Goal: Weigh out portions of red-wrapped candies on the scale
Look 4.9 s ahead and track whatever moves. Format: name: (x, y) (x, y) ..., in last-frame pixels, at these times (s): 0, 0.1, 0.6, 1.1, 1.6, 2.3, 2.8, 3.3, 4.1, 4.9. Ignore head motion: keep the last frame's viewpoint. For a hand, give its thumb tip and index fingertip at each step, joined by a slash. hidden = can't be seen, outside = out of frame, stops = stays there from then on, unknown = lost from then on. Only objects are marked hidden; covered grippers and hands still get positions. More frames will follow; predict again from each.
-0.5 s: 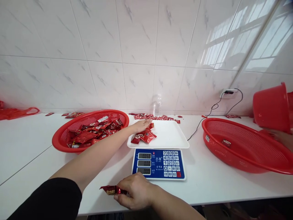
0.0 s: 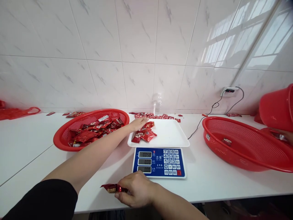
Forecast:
red-wrapped candy packets: (113, 188) (113, 188) (124, 173) (122, 169) (114, 134) (116, 134) (116, 137) stops
red-wrapped candy: (149, 125) (150, 125) (151, 125) (151, 125) (151, 125) (151, 125) (149, 125) (152, 123) (145, 129) hidden
left hand: (151, 121)/(150, 122) (152, 123)/(151, 124) (113, 136)/(130, 138) (124, 165)/(132, 170) (116, 128)/(122, 131) (119, 132)/(124, 133) (120, 135)/(123, 135) (122, 136)/(124, 137) stops
right hand: (117, 199)/(122, 195) (117, 199)/(122, 195) (123, 183)/(120, 184) (123, 181)/(123, 188) (117, 193)/(120, 189) (157, 139)/(155, 138) (152, 125)/(152, 123) (157, 122)/(155, 120) (146, 126)/(146, 127) (130, 137)/(134, 127)

